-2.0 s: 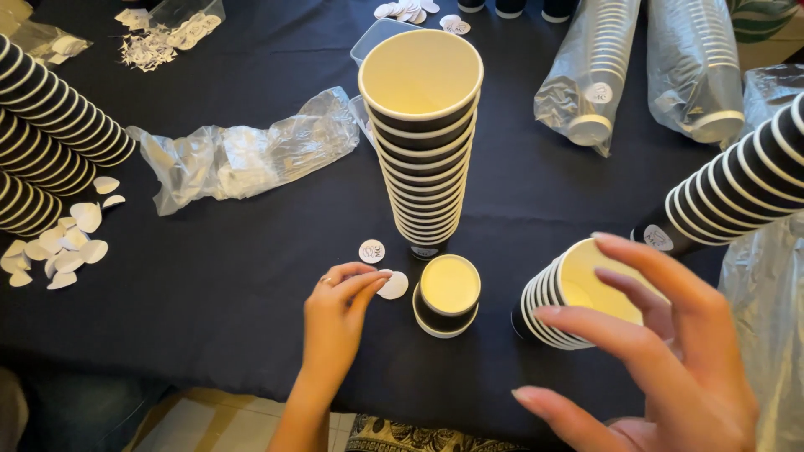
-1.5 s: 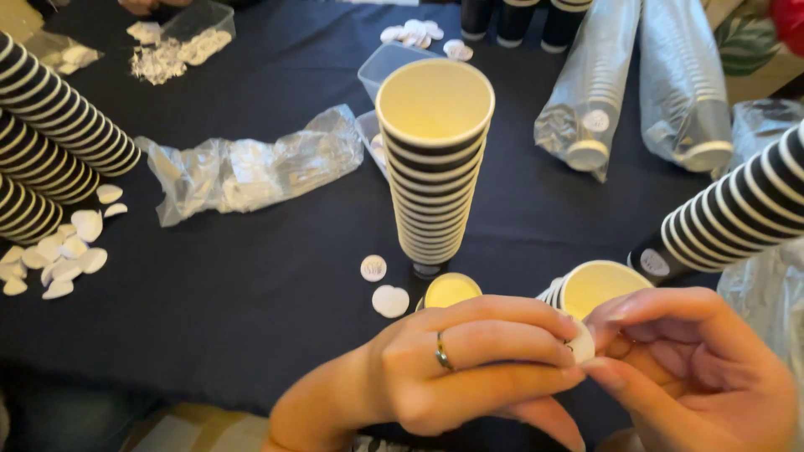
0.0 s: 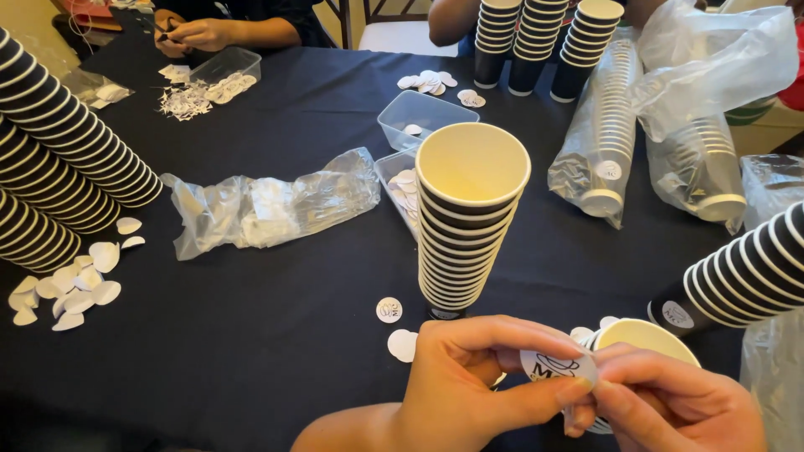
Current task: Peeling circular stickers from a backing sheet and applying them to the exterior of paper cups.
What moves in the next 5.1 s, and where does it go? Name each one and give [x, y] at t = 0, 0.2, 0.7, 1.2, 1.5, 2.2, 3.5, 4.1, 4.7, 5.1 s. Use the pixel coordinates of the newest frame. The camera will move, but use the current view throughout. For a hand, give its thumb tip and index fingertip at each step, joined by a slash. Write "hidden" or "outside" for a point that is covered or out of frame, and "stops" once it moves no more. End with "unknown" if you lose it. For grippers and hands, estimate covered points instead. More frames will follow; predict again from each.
round white logo sticker: [558, 368] [559, 373] [562, 377] [565, 380] [565, 379] [564, 377] [564, 375] [564, 374] [561, 362] [558, 349]
left hand: [580, 395]/[576, 354] [580, 399]/[580, 358] [579, 401]/[580, 361] [580, 404]/[582, 363] [578, 404]/[579, 361] [575, 402]/[579, 360] [573, 401]/[583, 360] [571, 401]/[581, 361] [570, 389]/[576, 345] [565, 375]/[570, 335]
right hand: [602, 400]/[595, 391] [602, 407]/[597, 393] [604, 412]/[601, 394] [604, 410]/[601, 398] [604, 412]/[600, 397] [603, 411]/[603, 399] [602, 407]/[602, 397] [602, 410]/[601, 397] [602, 391]/[601, 385] [592, 374]/[594, 374]

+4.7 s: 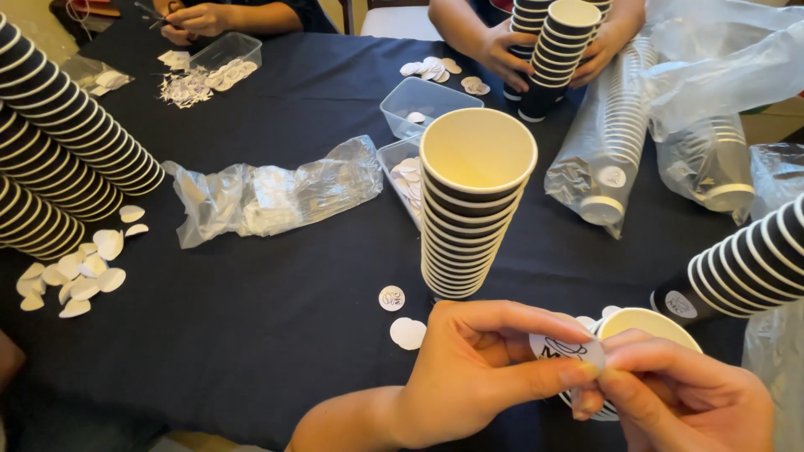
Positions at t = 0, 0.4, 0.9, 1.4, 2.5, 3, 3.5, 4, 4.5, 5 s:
round white logo sticker: [567, 352] [564, 338] [557, 325] [559, 330] [560, 333] [560, 333] [562, 336] [561, 332] [579, 339] [587, 336]
left hand: [576, 378]/[582, 334] [571, 364]/[577, 325] [568, 348]/[567, 309] [570, 351]/[571, 313] [572, 355]/[572, 317] [572, 357]/[574, 320] [573, 361]/[579, 321] [572, 356]/[577, 317] [572, 354]/[574, 325] [579, 344]/[581, 323]
right hand: [606, 380]/[606, 374] [598, 363]/[599, 363] [596, 354]/[591, 337] [597, 355]/[593, 345] [601, 355]/[597, 348] [599, 351]/[598, 353] [602, 356]/[595, 350] [599, 353]/[595, 344] [599, 354]/[588, 349] [590, 340]/[593, 340]

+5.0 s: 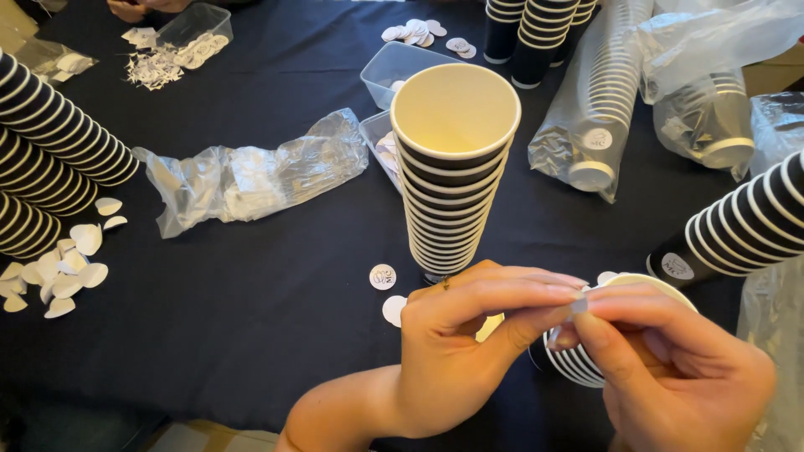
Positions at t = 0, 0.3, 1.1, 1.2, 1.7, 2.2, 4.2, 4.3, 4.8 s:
round white logo sticker: [575, 308] [578, 316] [555, 324] [557, 328] [559, 333] [561, 332] [586, 305] [588, 307] [675, 332]
left hand: [566, 316]/[568, 295] [569, 330]/[569, 302] [563, 346]/[564, 306] [564, 350]/[565, 309] [569, 356]/[572, 315] [569, 358]/[574, 316] [584, 346]/[569, 305] [588, 348]/[573, 310] [611, 371]/[606, 338]
right hand: [579, 310]/[583, 311] [599, 331]/[601, 322] [603, 352]/[591, 345] [606, 356]/[595, 347] [606, 360]/[594, 356] [602, 356]/[593, 356] [736, 250]/[746, 259] [745, 251]/[748, 263] [701, 352]/[689, 341]

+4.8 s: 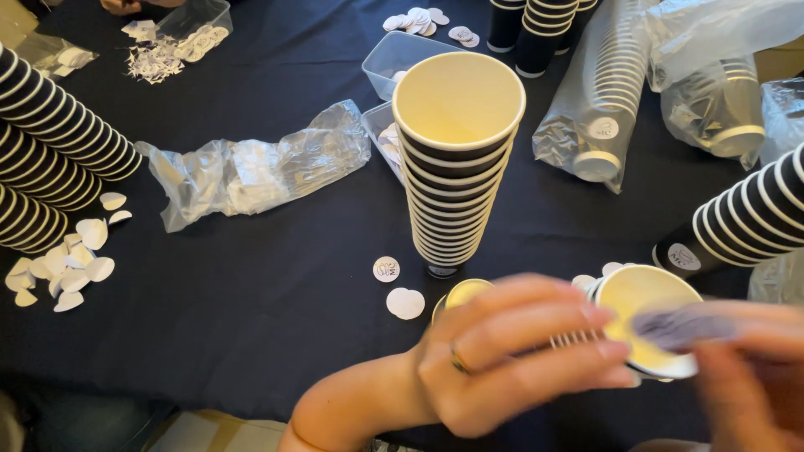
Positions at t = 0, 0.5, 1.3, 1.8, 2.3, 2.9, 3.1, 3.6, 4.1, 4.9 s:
round white logo sticker: [680, 326] [665, 306] [412, 275] hidden hidden [659, 379] [671, 372] [638, 350] [618, 338] [649, 390]
black paper cup: [465, 295] [465, 295] [460, 339] [587, 390] [539, 307] [593, 321] [592, 304] [591, 305] [600, 304] [634, 322]
left hand: [613, 369]/[608, 337] [489, 396]/[432, 281] [486, 365]/[445, 285] outside/[415, 332] [537, 338]/[515, 228] [532, 278]/[565, 229] [569, 298]/[551, 211] [562, 284]/[549, 199] [568, 313]/[545, 199] [618, 402]/[572, 224]
right hand: [707, 347]/[695, 336] [668, 349]/[702, 312] [452, 356]/[437, 278] [566, 445]/[667, 310] [612, 418]/[706, 311] [716, 391]/[694, 372] [722, 374]/[696, 359] [674, 349]/[663, 341] [649, 339]/[650, 335] [673, 414]/[719, 293]

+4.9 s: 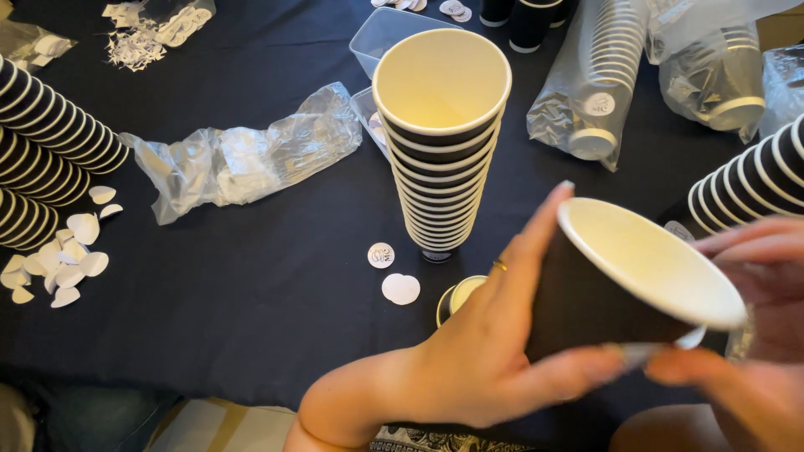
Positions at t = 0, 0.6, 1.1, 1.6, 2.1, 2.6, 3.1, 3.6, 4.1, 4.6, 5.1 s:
round white logo sticker: [638, 354] [686, 325] hidden hidden hidden hidden hidden hidden hidden hidden hidden
black paper cup: [622, 286] [717, 272] [656, 307] stops
black paper cup: [461, 299] [461, 299] [482, 313] [469, 356] [497, 393] [504, 359] [474, 303] [471, 335] stops
round white logo sticker: hidden hidden hidden hidden hidden [396, 289] [405, 290] [407, 296] [521, 315] [547, 295] [549, 296]
left hand: [605, 364]/[564, 194] [513, 386]/[500, 251] [498, 354]/[457, 271] [492, 366]/[457, 305] [498, 424]/[498, 317] [452, 328]/[433, 277] [405, 303]/[406, 281] [412, 315]/[408, 279] [527, 352]/[533, 331] [553, 319]/[547, 282] [557, 333]/[542, 284]
right hand: [661, 376]/[710, 260] [775, 300]/[704, 290] [531, 407]/[567, 304] [453, 403]/[459, 312] [490, 429]/[477, 347] [481, 402]/[520, 296] [465, 334]/[462, 252] [444, 391]/[450, 301] [551, 326]/[537, 318] [592, 317]/[588, 295] [597, 338]/[599, 310]

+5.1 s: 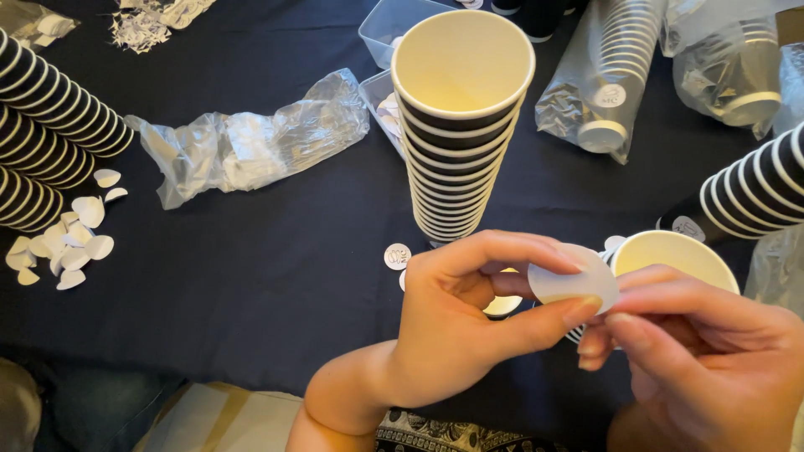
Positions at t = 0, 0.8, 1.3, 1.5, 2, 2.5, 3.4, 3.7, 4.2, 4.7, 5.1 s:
round white logo sticker: [573, 280] [575, 323] [594, 302] [583, 292] [567, 293] [577, 287] [586, 287] [556, 298] [559, 300] [573, 285] [572, 286]
left hand: [581, 316]/[566, 268] [574, 337]/[586, 312] [589, 328]/[579, 303] [583, 320]/[581, 287] [574, 312]/[572, 273] [554, 292]/[615, 292] [577, 306]/[593, 302] [583, 314]/[587, 283] [579, 321]/[590, 284] [576, 317]/[580, 299] [579, 322]/[580, 297]
right hand: [614, 326]/[617, 297] [605, 347]/[630, 314] [616, 316]/[621, 300] [619, 304]/[614, 294] [619, 309]/[602, 290] [631, 304]/[619, 283] [620, 308]/[615, 298] [607, 312]/[598, 300] [608, 325]/[597, 312] [613, 312]/[609, 296] [617, 317]/[603, 311]

